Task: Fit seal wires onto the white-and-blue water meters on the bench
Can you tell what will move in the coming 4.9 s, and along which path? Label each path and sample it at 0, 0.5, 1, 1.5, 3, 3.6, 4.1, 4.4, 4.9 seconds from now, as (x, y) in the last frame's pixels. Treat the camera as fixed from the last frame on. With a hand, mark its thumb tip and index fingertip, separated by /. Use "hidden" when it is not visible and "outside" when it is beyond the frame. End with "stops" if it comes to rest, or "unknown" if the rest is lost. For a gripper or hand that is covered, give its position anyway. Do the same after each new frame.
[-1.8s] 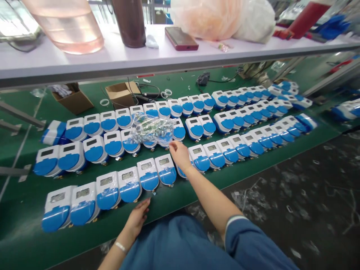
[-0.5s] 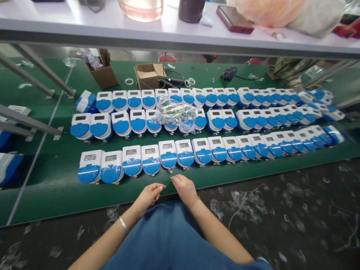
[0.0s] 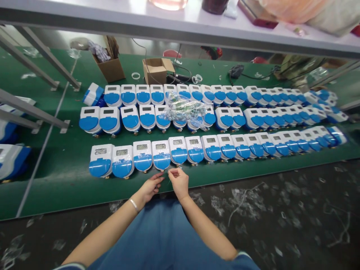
green seal wire with clear tag: (166, 173) (164, 174) (164, 173) (163, 173) (160, 184) stops
left hand: (164, 178)/(164, 174) (162, 174)/(163, 172) (163, 172)/(162, 171) (163, 172)/(162, 172) (158, 187)/(158, 181) (161, 190)/(158, 183) (161, 188)/(158, 182) (162, 188)/(159, 180) (158, 185)/(158, 185)
right hand: (170, 172)/(170, 173) (167, 175)/(165, 175) (167, 174)/(165, 175) (167, 174)/(164, 176) (164, 181)/(166, 181) (162, 183)/(163, 183) (160, 184)/(160, 185) (163, 179)/(159, 184) (160, 182)/(156, 180)

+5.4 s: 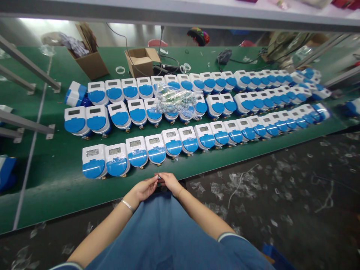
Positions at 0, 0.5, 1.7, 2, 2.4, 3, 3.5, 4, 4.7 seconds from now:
green seal wire with clear tag: (158, 177) (160, 176) (161, 175) (160, 173) (161, 170) (160, 169) (159, 167) (160, 166) (161, 165)
left hand: (157, 177)/(157, 177) (157, 176)/(158, 176) (160, 174)/(159, 176) (159, 173)/(158, 174) (159, 171)/(159, 172) (161, 169)/(159, 170) (160, 168)/(159, 169) (160, 166)/(159, 167) (161, 164)/(160, 166)
right hand: (160, 173)/(156, 176) (162, 178)/(164, 179) (164, 173)/(164, 181) (161, 176)/(162, 179) (162, 173)/(162, 176) (163, 173)/(164, 175) (161, 169)/(160, 173) (162, 168)/(162, 172) (162, 166)/(161, 171)

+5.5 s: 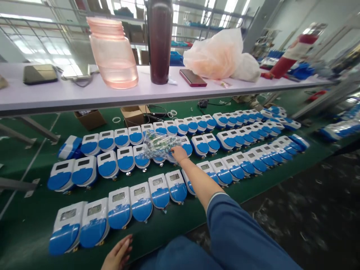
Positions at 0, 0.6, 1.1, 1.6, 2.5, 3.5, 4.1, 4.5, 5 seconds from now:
green seal wire with clear tag: (172, 150) (169, 172) (130, 240) (124, 243) (119, 232) (121, 229) (119, 242) (112, 250) (110, 251)
left hand: (130, 239)/(131, 235) (149, 220)/(152, 213) (127, 248)/(134, 237) (113, 258)/(118, 259) (119, 236)/(120, 230) (121, 228)/(121, 227) (118, 248)/(117, 252) (106, 248)/(111, 242) (107, 252)/(111, 246)
right hand: (174, 153)/(171, 151) (168, 176)/(169, 174) (131, 258)/(126, 236) (135, 228)/(134, 223) (122, 233)/(118, 235) (120, 228)/(123, 230) (122, 232)/(122, 233) (136, 256)/(136, 253) (112, 245)/(118, 244)

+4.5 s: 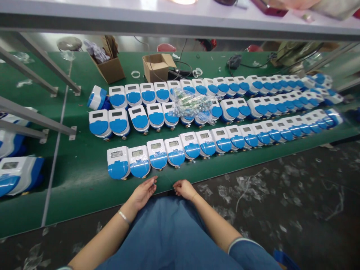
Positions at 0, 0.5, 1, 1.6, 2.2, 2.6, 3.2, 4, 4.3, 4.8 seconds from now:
green seal wire with clear tag: (156, 182) (157, 182) (157, 182) (157, 182) (160, 181) (159, 181) (161, 182) (161, 179) stops
left hand: (153, 180)/(155, 177) (153, 183)/(155, 180) (154, 183)/(155, 180) (156, 183)/(156, 181) (158, 182)/(159, 181) (157, 182)/(158, 182) (161, 181)/(160, 182) (161, 177)/(160, 179) stops
right hand: (174, 188)/(173, 187) (160, 178)/(162, 179) (159, 178)/(161, 178) (163, 174)/(162, 176) (162, 176)/(161, 178) (160, 178)/(160, 183) (164, 183)/(163, 186) (163, 181)/(164, 183) (164, 179)/(162, 185) (164, 177)/(162, 183)

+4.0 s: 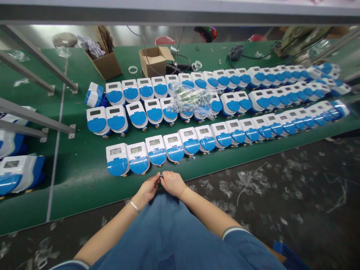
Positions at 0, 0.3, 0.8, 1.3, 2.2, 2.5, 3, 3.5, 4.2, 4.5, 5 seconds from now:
green seal wire with clear tag: (160, 175) (161, 175) (162, 173) (161, 171) (161, 169) (162, 168) stops
green seal wire with clear tag: hidden hidden hidden hidden hidden hidden hidden hidden (205, 102) (215, 97) (158, 166)
left hand: (161, 173)/(160, 175) (162, 173)/(161, 176) (161, 172)/(160, 174) (161, 171)/(160, 175) (162, 169)/(161, 171) (162, 168)/(161, 170) (162, 166)/(161, 168) (161, 172)/(161, 171) (151, 172)/(152, 172) (163, 170)/(164, 170) (159, 163)/(161, 169)
right hand: (162, 178)/(163, 179) (164, 175)/(162, 181) (163, 173)/(162, 179) (165, 178)/(164, 178) (164, 170)/(164, 176) (163, 171)/(163, 175) (163, 169)/(163, 173) (186, 144)/(183, 142) (206, 102)/(204, 105) (217, 97)/(214, 99) (161, 173)/(157, 167)

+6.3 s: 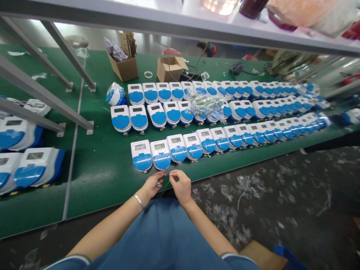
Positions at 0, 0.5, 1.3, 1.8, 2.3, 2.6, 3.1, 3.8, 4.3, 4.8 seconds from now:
green seal wire with clear tag: (167, 175) (167, 175) (164, 173) (158, 178) stops
left hand: (164, 174)/(165, 171) (163, 174)/(164, 171) (166, 171)/(162, 174) (158, 175)/(158, 177) stops
right hand: (173, 176)/(170, 177) (172, 176)/(169, 178) (165, 170)/(165, 172) (175, 187)/(176, 187) (170, 172)/(171, 174) stops

